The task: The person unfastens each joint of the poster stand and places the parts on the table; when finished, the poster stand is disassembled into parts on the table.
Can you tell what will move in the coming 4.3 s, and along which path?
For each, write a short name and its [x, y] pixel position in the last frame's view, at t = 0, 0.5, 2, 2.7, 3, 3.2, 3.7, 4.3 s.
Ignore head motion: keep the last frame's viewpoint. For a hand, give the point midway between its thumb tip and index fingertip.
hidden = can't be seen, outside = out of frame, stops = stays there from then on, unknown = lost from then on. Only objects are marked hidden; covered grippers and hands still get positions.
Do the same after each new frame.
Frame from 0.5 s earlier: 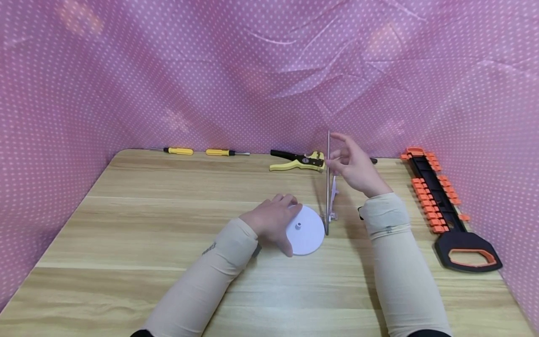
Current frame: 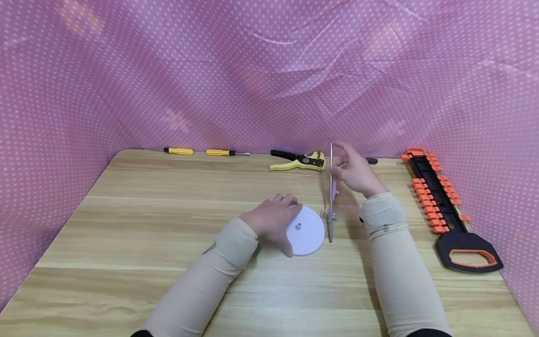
thin silver metal rod: [331, 193] [345, 203] [351, 214] [351, 214] [351, 214] [351, 214] [351, 214] hidden
right hand: [328, 156] [340, 164] [338, 179] stops

